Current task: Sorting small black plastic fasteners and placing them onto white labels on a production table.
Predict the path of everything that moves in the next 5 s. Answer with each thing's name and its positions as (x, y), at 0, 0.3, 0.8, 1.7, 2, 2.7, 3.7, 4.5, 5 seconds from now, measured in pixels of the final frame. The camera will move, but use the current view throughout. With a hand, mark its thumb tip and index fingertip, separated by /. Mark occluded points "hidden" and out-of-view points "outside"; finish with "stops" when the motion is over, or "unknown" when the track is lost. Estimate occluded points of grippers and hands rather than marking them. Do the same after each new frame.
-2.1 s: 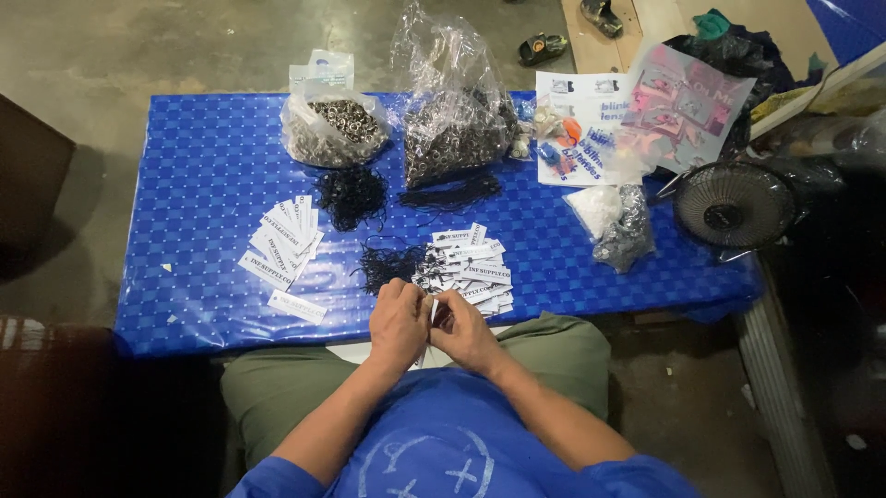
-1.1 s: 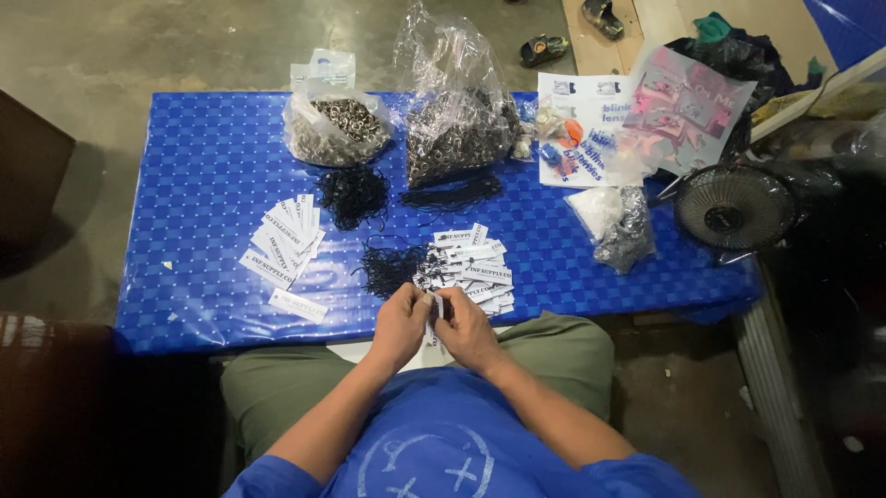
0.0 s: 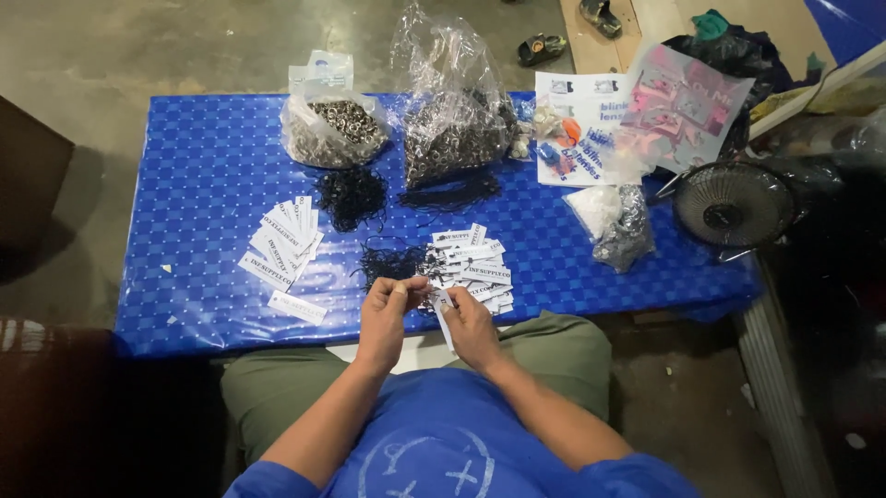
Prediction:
white printed label tag: (444, 320) (444, 318) (442, 309) (451, 308) (452, 305) (439, 299) (456, 285) (471, 275) (477, 260)
thin black string fastener: (424, 289) (419, 294) (420, 295) (430, 306) (431, 306) (407, 293) (413, 285) (413, 277) (421, 267)
left hand: (402, 281)/(414, 285) (404, 283)/(404, 291) (416, 289)/(415, 297) (423, 312)/(420, 316) (428, 317)/(426, 312) (391, 286)/(401, 295) (402, 291)/(405, 297) (380, 282)/(380, 270) (387, 273)/(382, 258)
right hand: (447, 304)/(441, 301) (446, 306)/(441, 302) (443, 307)/(439, 307) (452, 301)/(447, 301) (449, 303)/(448, 301) (443, 310)/(445, 316) (460, 297)/(466, 293) (485, 289)/(490, 274) (500, 266)/(506, 257)

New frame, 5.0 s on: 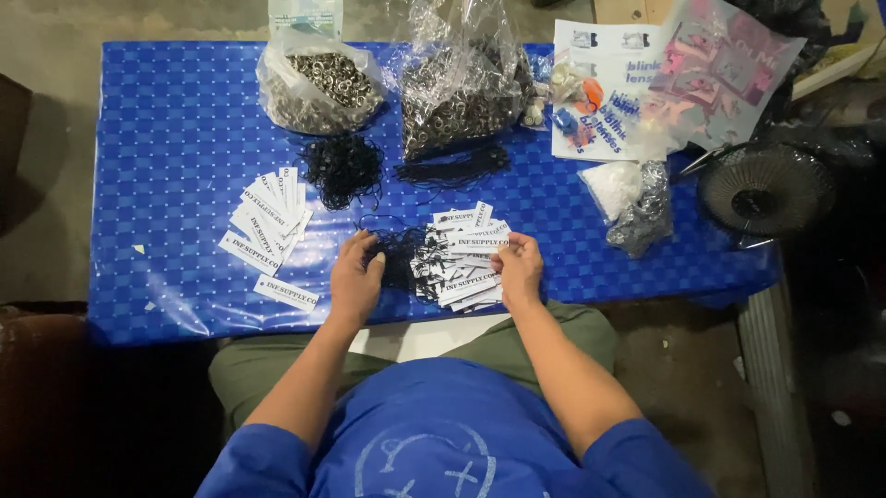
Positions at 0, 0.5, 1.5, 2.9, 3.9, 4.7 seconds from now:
thin black string fastener: hidden hidden hidden (491, 195) (472, 181) (420, 297)
left hand: (381, 257)/(375, 239) (368, 263)/(348, 235) (363, 281)/(318, 256) (364, 280)/(320, 254) (338, 270)/(328, 259) (397, 267)/(393, 253)
right hand: (503, 248)/(510, 238) (514, 248)/(520, 234) (500, 204)/(504, 172) (505, 201)/(510, 203) (481, 168)/(480, 161) (432, 323)/(432, 319)

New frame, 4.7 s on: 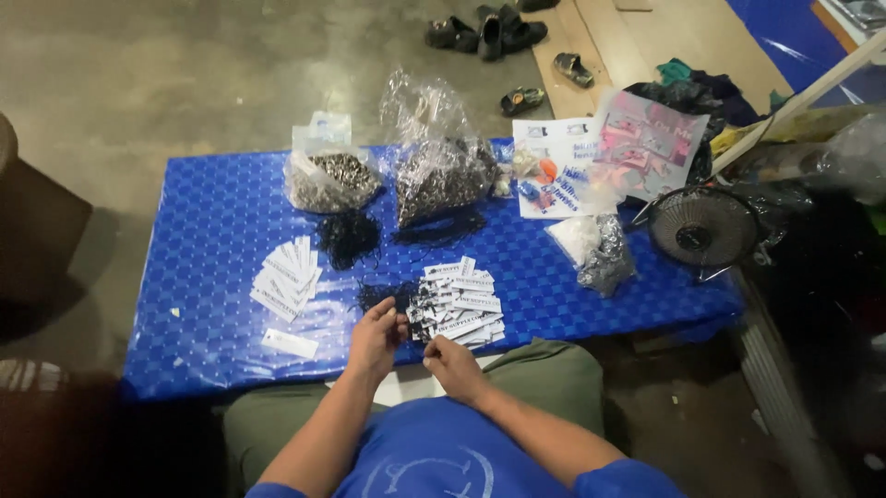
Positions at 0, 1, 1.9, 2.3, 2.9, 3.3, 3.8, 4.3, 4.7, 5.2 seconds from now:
white printed label tag: (289, 343) (289, 343) (289, 343) (289, 343) (289, 343) (289, 343) (288, 343) (343, 331) (363, 344) (383, 324)
thin black string fastener: (415, 336) (428, 338) (438, 345) (437, 352) (435, 357) (432, 358) (441, 358) (440, 351) (441, 348) (430, 333)
left hand: (394, 310)/(391, 301) (396, 318)/(396, 309) (432, 349)/(428, 346) (438, 355)/(431, 354) (434, 353)/(429, 364) (433, 356)/(428, 364) (342, 359)/(316, 338) (350, 367)/(354, 338) (365, 360)/(369, 363) (373, 331)/(359, 316)
right hand: (427, 359)/(427, 356) (459, 354)/(456, 352) (453, 344)/(450, 343) (442, 350)/(433, 346) (436, 364)/(440, 364) (431, 363)/(439, 368) (443, 359)/(444, 366) (441, 354)/(442, 361) (445, 351)/(446, 357) (434, 346)/(438, 347)

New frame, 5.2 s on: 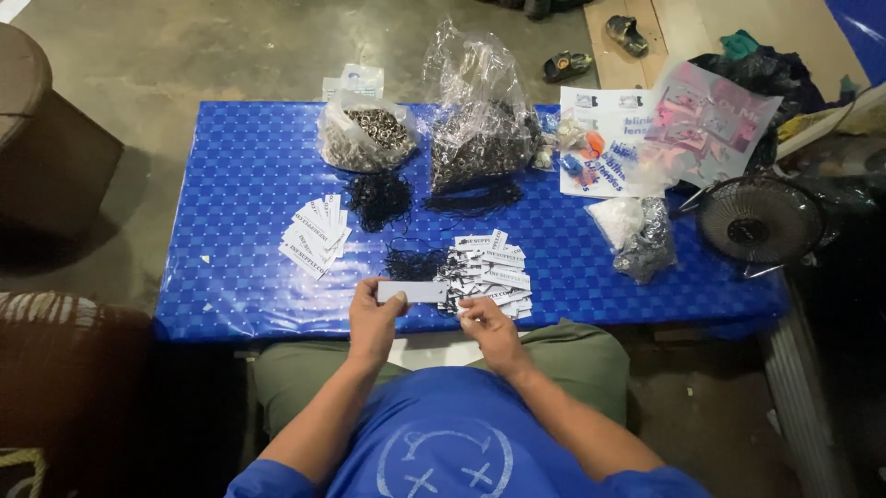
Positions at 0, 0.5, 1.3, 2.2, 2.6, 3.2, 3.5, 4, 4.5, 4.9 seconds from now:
white printed label tag: (411, 292) (442, 322) (445, 307) (449, 309) (446, 306) (437, 338) (440, 338) stops
thin black string fastener: (458, 306) (446, 296) (451, 286) (453, 288) (449, 296) hidden hidden hidden hidden hidden
left hand: (402, 298)/(388, 281) (438, 305)/(435, 305) (440, 298)/(445, 276) (449, 305)/(458, 285) (441, 303)/(447, 299) (435, 304)/(435, 309) stops
right hand: (462, 319)/(465, 320) (447, 294)/(450, 299) (458, 290)/(460, 301) (455, 291)/(459, 299) (448, 301)/(451, 307) (446, 310)/(447, 318) stops

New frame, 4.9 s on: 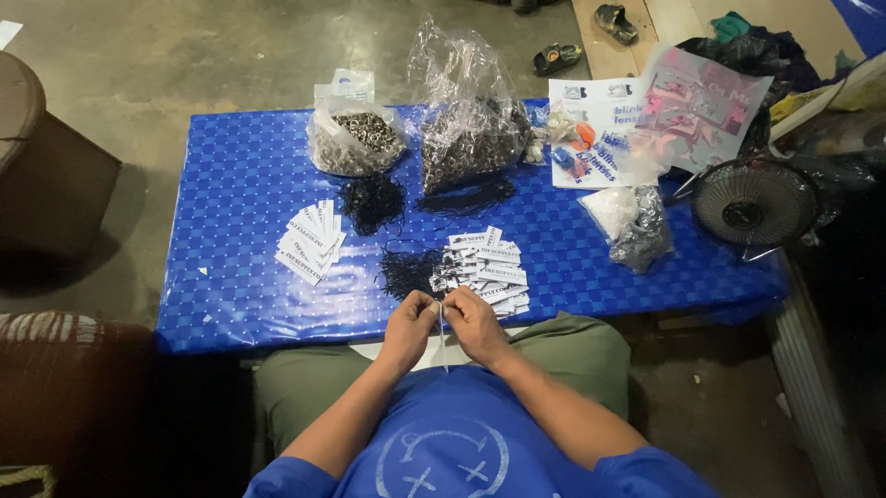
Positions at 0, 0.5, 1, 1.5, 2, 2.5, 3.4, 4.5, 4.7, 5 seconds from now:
white printed label tag: (443, 336) (445, 336) (446, 337) (442, 321) (442, 321) (442, 322) (449, 338) (445, 314) (448, 315) (455, 313)
left hand: (434, 307)/(437, 310) (434, 305)/(437, 312) (434, 305)/(437, 311) (434, 306)/(439, 314) (434, 306)/(437, 313) (435, 306)/(437, 311) (432, 306)/(435, 312) (430, 305)/(435, 308) (432, 306)/(436, 307) (411, 295)/(419, 292)
right hand: (445, 307)/(445, 316) (446, 305)/(444, 312) (445, 307)/(443, 314) (443, 308)/(442, 314) (443, 308)/(442, 312) (443, 306)/(442, 312) (442, 307)/(441, 314) (439, 308)/(436, 307) (448, 303)/(443, 300) (457, 301)/(451, 295)

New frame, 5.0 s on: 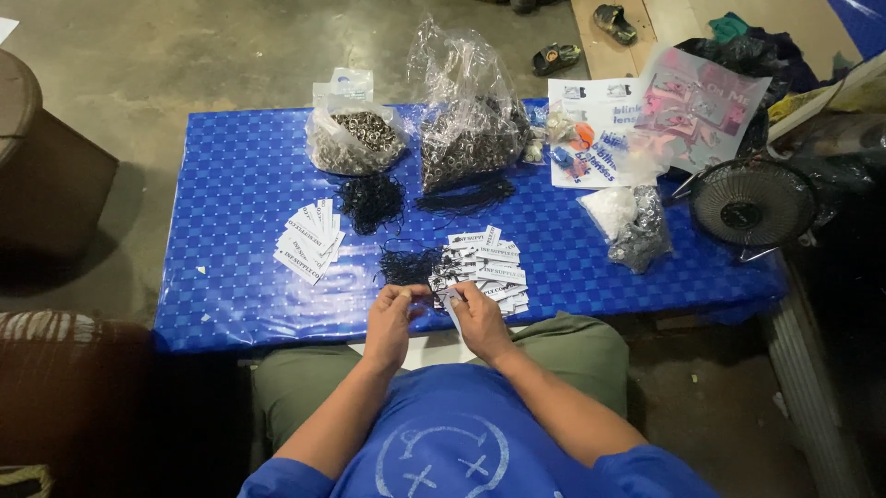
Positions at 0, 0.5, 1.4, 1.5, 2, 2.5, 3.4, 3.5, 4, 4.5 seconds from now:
white printed label tag: (454, 313) (451, 312) (474, 331) (476, 323) (490, 299) (488, 269) (497, 275) stops
thin black string fastener: (432, 295) (422, 300) (406, 313) (409, 310) (440, 290) hidden hidden hidden hidden hidden
left hand: (410, 294)/(418, 291) (388, 282)/(382, 286) (341, 291)/(340, 295) (344, 296)/(342, 298) (357, 301)/(363, 305) (365, 290)/(371, 295) (440, 341)/(411, 285) (432, 347)/(412, 285) stops
right hand: (456, 300)/(450, 295) (454, 305)/(448, 297) (479, 335)/(474, 323) (486, 326)/(484, 318) (503, 301)/(504, 292) (506, 266)/(506, 257) (527, 251)/(524, 234) (522, 244)/(519, 227) (512, 228)/(516, 202) (510, 228)/(517, 205)

